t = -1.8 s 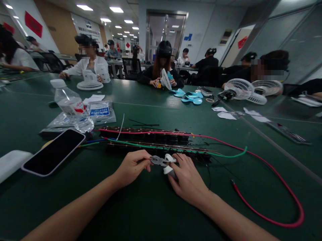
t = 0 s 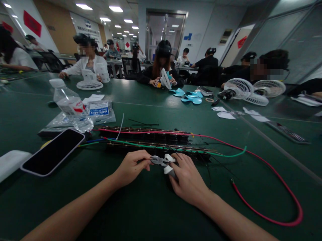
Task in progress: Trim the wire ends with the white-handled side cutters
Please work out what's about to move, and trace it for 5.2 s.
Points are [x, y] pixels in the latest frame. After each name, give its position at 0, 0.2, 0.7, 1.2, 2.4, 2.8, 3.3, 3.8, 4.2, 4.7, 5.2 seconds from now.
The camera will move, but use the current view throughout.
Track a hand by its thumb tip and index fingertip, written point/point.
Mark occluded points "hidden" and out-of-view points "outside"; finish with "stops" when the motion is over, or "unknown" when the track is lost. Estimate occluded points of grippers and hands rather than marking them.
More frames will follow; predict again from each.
right hand: [172, 173]/[167, 165] [172, 173]/[167, 165] [170, 172]/[169, 170] [171, 172]/[166, 164] [170, 171]/[167, 165] [171, 172]/[166, 165] [170, 172]/[168, 167] [170, 172]/[167, 167] [170, 173]/[168, 170] [170, 172]/[170, 172] [171, 172]/[167, 163]

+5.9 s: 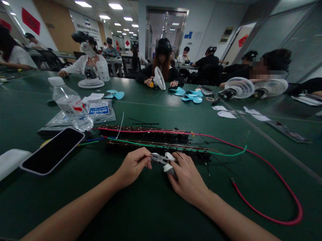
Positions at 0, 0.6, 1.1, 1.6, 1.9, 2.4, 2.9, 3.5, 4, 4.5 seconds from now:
right hand: [170, 171]/[167, 163] [170, 171]/[168, 165] [169, 171]/[169, 170] [170, 171]/[167, 165] stops

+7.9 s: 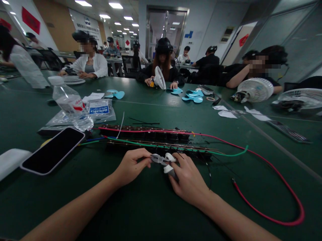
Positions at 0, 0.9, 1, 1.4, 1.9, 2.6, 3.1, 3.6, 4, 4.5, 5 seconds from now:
left hand: [150, 158]/[152, 164] [150, 157]/[152, 163] [150, 157]/[152, 163] [150, 157]/[152, 163] [150, 157]/[152, 163] [150, 157]/[152, 163] [150, 156]/[152, 158] [149, 156]/[152, 160] stops

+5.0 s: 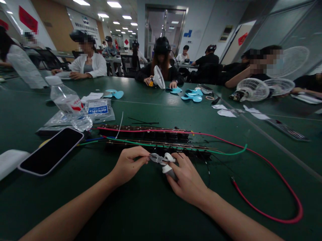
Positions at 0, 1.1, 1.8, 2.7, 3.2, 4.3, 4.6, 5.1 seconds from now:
right hand: [170, 173]/[165, 165] [169, 171]/[167, 169] [171, 172]/[166, 164] [170, 171]/[166, 163] [170, 172]/[166, 163] [169, 172]/[169, 171] stops

